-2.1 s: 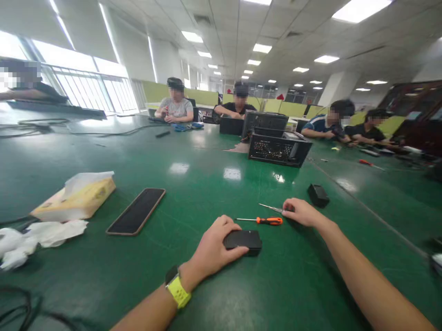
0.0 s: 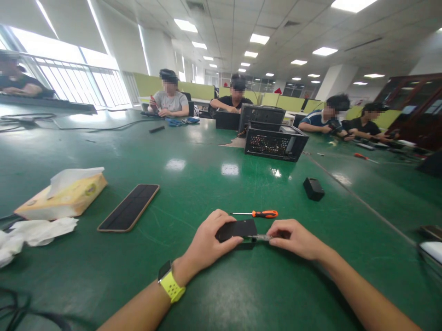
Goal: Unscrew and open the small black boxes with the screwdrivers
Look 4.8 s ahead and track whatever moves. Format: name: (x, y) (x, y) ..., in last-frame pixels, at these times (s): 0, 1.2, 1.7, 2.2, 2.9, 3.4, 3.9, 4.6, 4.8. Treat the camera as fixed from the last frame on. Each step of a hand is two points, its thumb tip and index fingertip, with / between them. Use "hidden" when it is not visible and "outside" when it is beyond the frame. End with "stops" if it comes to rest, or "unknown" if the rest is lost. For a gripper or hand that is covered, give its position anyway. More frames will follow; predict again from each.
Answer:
small black box: (238, 232) (239, 237) (246, 236) (253, 237) (251, 238) (308, 228) (327, 223) stops
small black box: (314, 188) (314, 188) (314, 188) (314, 188) (314, 188) (314, 188) (313, 188) (243, 239) (244, 240)
clear-handled tester screwdriver: (262, 238) (283, 222) (267, 234) (275, 234) (274, 234) (329, 222) (304, 227) (267, 234) (273, 229)
left hand: (240, 238)/(238, 225) (240, 245)/(240, 226) (240, 250)/(242, 224) (239, 244)/(240, 228) (238, 247)/(239, 227) stops
right hand: (269, 243)/(268, 243) (269, 226)/(268, 219) (257, 249)/(250, 230) (263, 249)/(259, 230) (262, 249)/(257, 230) (320, 235)/(312, 224) (310, 191)/(323, 200) (265, 255)/(254, 239) (269, 242)/(260, 226)

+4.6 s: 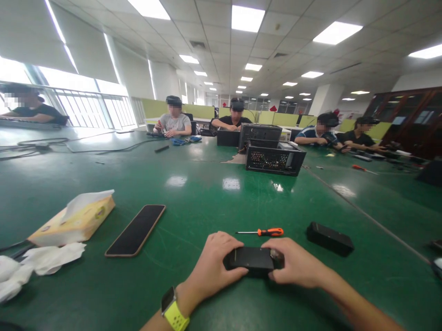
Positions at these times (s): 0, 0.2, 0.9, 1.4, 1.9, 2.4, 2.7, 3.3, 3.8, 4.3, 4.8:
clear-handled tester screwdriver: (275, 255) (281, 249) hidden hidden (299, 245) stops
orange and black screwdriver: (266, 232) (266, 232) (267, 232) (275, 224) (288, 227) (288, 227) (288, 227) (281, 224) (284, 231) stops
right hand: (274, 278)/(262, 260) (277, 263)/(267, 246) (286, 236)/(279, 226) (280, 225)/(279, 222) (303, 215)/(295, 211) (301, 216)/(294, 212) (298, 218)/(294, 212) (279, 216)/(296, 220) (286, 221)/(301, 228) (289, 229)/(291, 229) (291, 228)/(290, 226)

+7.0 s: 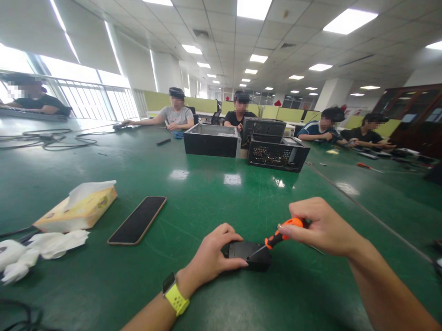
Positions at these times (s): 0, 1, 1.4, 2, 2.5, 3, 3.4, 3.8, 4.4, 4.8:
clear-handled tester screwdriver: (298, 239) (298, 239) (298, 239) (285, 233) (296, 240) (289, 230) (289, 231) (290, 230) (300, 242) (305, 254)
orange and black screwdriver: (275, 239) (284, 236) (270, 210) (268, 204) stops
right hand: (281, 230)/(304, 234) (291, 232)/(290, 228) (278, 214)/(276, 213) (280, 236)/(281, 234) (299, 222)/(296, 213) (298, 219)/(298, 211) (299, 218)/(299, 210) (298, 219)/(298, 211) (314, 237)/(316, 233) (320, 253)/(323, 255)

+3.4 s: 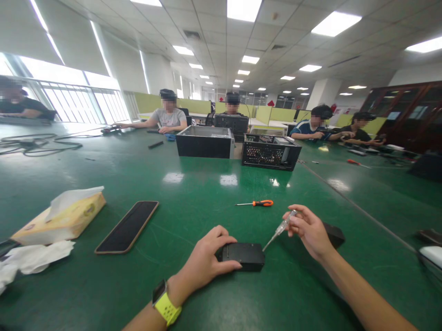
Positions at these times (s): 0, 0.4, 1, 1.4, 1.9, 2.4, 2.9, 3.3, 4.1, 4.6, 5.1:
small black box: (243, 256) (243, 256) (243, 256) (243, 257) (242, 255) (239, 255) (239, 257) (236, 256) (239, 255) (250, 237) (325, 207)
clear-handled tester screwdriver: (279, 231) (280, 230) (289, 242) (295, 252) (291, 257) (278, 261) (290, 234) (271, 266) (267, 243) (265, 233) hidden
left hand: (241, 267)/(238, 245) (241, 267)/(238, 245) (242, 268)/(238, 246) (242, 268)/(238, 245) (242, 269)/(238, 246) (239, 263)/(237, 243) (237, 264)/(236, 244) (237, 265)/(236, 246) (238, 265)/(236, 246) (230, 244)/(230, 233) (230, 242)/(230, 236)
right hand: (291, 217)/(291, 209) (290, 217)/(290, 210) (305, 235)/(308, 231) (312, 250)/(315, 252) (307, 263)/(312, 268) (290, 269)/(297, 276) (287, 242)/(289, 248) (270, 238)/(279, 250) (255, 252)/(252, 233) (256, 248)/(258, 235) (324, 205)/(333, 207)

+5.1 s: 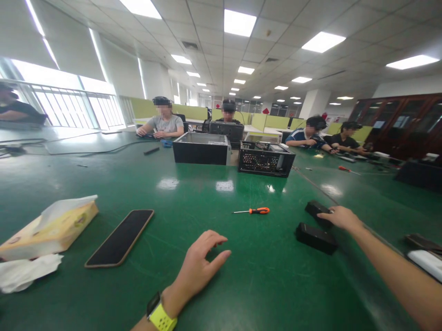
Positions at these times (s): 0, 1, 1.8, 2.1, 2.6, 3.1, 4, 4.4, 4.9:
small black box: (316, 238) (316, 238) (315, 238) (272, 270) (257, 276) (250, 274) (249, 269) (248, 271) (245, 275)
clear-handled tester screwdriver: hidden hidden hidden (278, 245) (253, 226) (265, 236) stops
orange and black screwdriver: (256, 211) (256, 211) (256, 211) (256, 211) (256, 211) (260, 206) (285, 229) (284, 229) (274, 235)
left hand: (228, 251)/(228, 245) (228, 253)/(229, 248) (229, 254)/(229, 251) (239, 277)/(235, 240) (244, 294)/(246, 268) (240, 285)/(242, 264) (237, 276)/(239, 257) (237, 275)/(241, 254) (239, 282)/(240, 260)
right hand: (318, 212)/(327, 213) (318, 209)/(326, 211) (317, 243)/(312, 231) (266, 257)/(259, 234) (254, 228)/(253, 223) (266, 207)/(267, 208) (295, 209)/(291, 212) (294, 210)/(291, 214) (284, 219)/(283, 219)

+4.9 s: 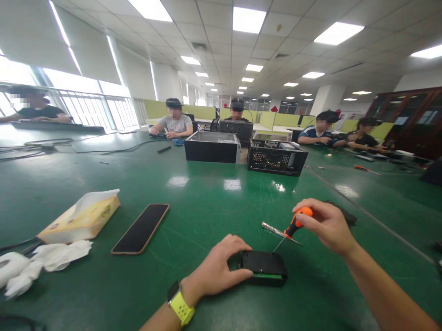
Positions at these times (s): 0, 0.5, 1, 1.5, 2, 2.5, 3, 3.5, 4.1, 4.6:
orange and black screwdriver: (291, 229) (283, 223) (286, 225) (288, 223) (287, 225) (287, 226) (290, 228) (294, 230) stops
right hand: (299, 215)/(297, 215) (280, 211)/(280, 212) (285, 212)/(285, 214) (289, 210)/(288, 212) (286, 214)/(286, 215) (284, 217)/(287, 216) (292, 219)/(297, 218) (295, 221)/(307, 224) (295, 221)/(318, 226) (296, 222)/(315, 226)

